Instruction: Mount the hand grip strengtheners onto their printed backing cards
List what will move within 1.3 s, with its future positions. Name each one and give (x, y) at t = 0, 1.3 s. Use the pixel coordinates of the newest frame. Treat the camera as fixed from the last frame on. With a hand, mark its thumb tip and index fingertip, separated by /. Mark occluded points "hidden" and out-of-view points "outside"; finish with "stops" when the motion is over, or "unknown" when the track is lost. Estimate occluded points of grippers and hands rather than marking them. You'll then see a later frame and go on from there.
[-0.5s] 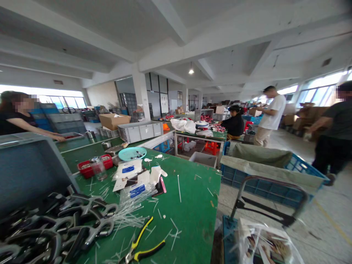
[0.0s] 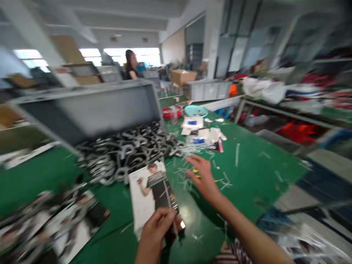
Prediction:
printed backing card: (156, 199) (138, 200)
white zip tie: (167, 195) (155, 200)
left hand: (174, 215)/(174, 219) (145, 206)/(144, 200)
right hand: (186, 178)/(183, 167) (158, 196)/(160, 199)

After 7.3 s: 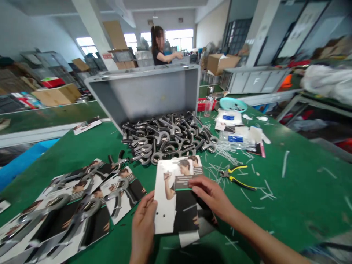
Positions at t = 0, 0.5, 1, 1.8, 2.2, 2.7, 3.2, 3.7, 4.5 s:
printed backing card: (176, 197) (189, 184) (190, 184) (181, 200) (185, 196) (177, 181) (181, 193) (182, 190) (182, 190)
white zip tie: (190, 208) (201, 189) (202, 191) (167, 226) (173, 217) hidden hidden hidden hidden
left hand: (160, 198)/(157, 191) (181, 191)/(170, 179) (179, 193)/(171, 180) (154, 189)/(157, 185) (163, 180)/(166, 177) unknown
right hand: (198, 187)/(192, 183) (230, 154)/(230, 153) (228, 147)/(228, 151) (180, 186)/(181, 187) (171, 176)/(172, 178) (171, 174)/(171, 175) (172, 173)/(170, 176) (170, 174)/(168, 176) (169, 179)/(166, 180)

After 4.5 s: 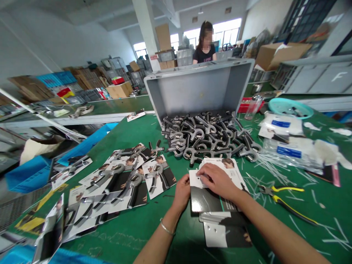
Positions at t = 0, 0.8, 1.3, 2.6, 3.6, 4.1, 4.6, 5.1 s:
printed backing card: (212, 191) (212, 191) (232, 200) stops
gray and black hand grip strengthener: hidden hidden hidden hidden hidden (251, 153) (251, 153) (272, 149)
white zip tie: hidden (223, 203) hidden hidden hidden hidden (257, 209) (257, 209)
left hand: (198, 181)/(198, 175) (195, 184)/(195, 180) (248, 211)/(251, 201) (292, 226)/(295, 230) (300, 233)/(300, 231) (279, 223)/(288, 228) (203, 196)/(200, 190) (196, 198)/(193, 190)
right hand: (202, 176)/(200, 177) (268, 166)/(270, 170) (274, 188)/(285, 194) (312, 227)/(297, 204) (315, 244)/(313, 218) (298, 230)/(297, 215) (262, 159)/(252, 156) (282, 147)/(276, 141)

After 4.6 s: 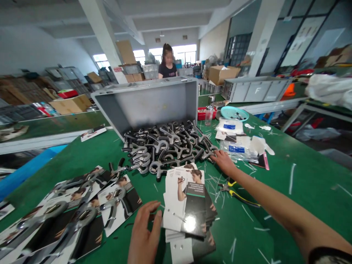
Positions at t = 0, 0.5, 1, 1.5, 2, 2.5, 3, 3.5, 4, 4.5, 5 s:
gray and black hand grip strengthener: (209, 153) (221, 150) (188, 190) (189, 202) (188, 204) (189, 203) (188, 205) (186, 207) (183, 206) stops
white zip tie: (193, 213) (193, 213) (193, 213) (189, 208) (186, 202) (183, 198) (183, 195) (183, 192) (182, 188) (197, 198) hidden
left hand: (161, 213)/(161, 207) (155, 218)/(153, 209) (175, 187)/(183, 172) (180, 204)/(185, 191) (186, 187)/(188, 182) (186, 192)/(188, 193) (185, 193)/(186, 193) (184, 193)/(185, 193) (177, 170)/(175, 171) (161, 208)/(159, 199) (177, 229)/(168, 213)
right hand: (217, 159)/(211, 158) (224, 147)/(221, 143) (180, 175)/(183, 176) (192, 196)/(190, 181) (192, 206)/(190, 207) (190, 193)/(189, 197) (188, 200)/(189, 205) (190, 204)/(191, 212) (195, 189)/(193, 183) (203, 189)/(202, 186) (197, 191)/(196, 185)

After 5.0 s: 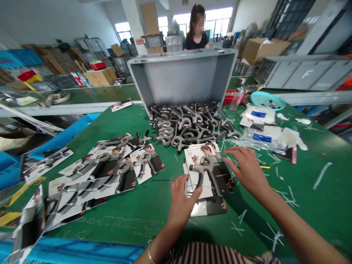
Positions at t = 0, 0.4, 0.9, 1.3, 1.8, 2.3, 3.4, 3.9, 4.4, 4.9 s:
printed backing card: (209, 175) (206, 175) (206, 174) (208, 175) (207, 175) (206, 174) (207, 171) (190, 172) (193, 173) (196, 178)
gray and black hand grip strengthener: (206, 173) (205, 173) (206, 173) (207, 172) (206, 172) (207, 171) (205, 171) (188, 173) (191, 174) (192, 179)
white zip tie: hidden hidden hidden (203, 183) (203, 184) (204, 184) hidden hidden (179, 195) (180, 199)
left hand: (198, 189)/(191, 176) (199, 188)/(200, 183) (198, 184)/(202, 182) (201, 184)/(204, 184) (200, 183)/(201, 184) (202, 185)/(204, 186) (195, 188)/(196, 181) (182, 169)/(175, 165) (189, 173)/(182, 165) (189, 177)/(187, 169)
right hand: (222, 162)/(221, 159) (210, 186)/(209, 191) (211, 190)/(208, 183) (212, 187)/(210, 190) (208, 184)/(208, 186) (207, 185)/(210, 189) (208, 191)/(207, 194) (237, 169)/(233, 171) (243, 159)/(243, 158) (251, 159)/(248, 158)

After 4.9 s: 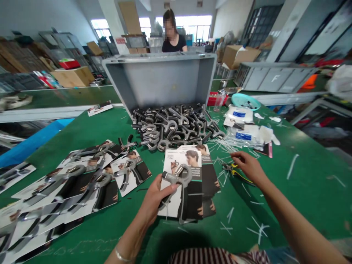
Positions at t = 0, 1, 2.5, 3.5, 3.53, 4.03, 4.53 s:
printed backing card: (181, 185) (190, 192) (194, 199) (199, 213) (199, 213) (195, 206) (194, 188)
gray and black hand grip strengthener: (179, 185) (186, 191) (193, 201) (197, 216) (197, 217) (193, 214) (192, 196)
white zip tie: (167, 208) (176, 220) (182, 241) (187, 259) (187, 259) (189, 256) (196, 234)
white zip tie: hidden hidden (230, 192) (234, 205) (234, 208) (222, 225) (207, 189)
left hand: (176, 183)/(173, 175) (183, 187)/(179, 183) (188, 202)/(181, 184) (190, 203)/(188, 189) (189, 202)/(187, 189) (187, 203)/(183, 189) (188, 187)/(186, 177)
right hand: (235, 158)/(232, 156) (241, 170)/(239, 169) (237, 192)/(228, 185) (232, 209)/(228, 200) (233, 214)/(227, 205) (220, 225)/(213, 217) (203, 190)/(197, 189)

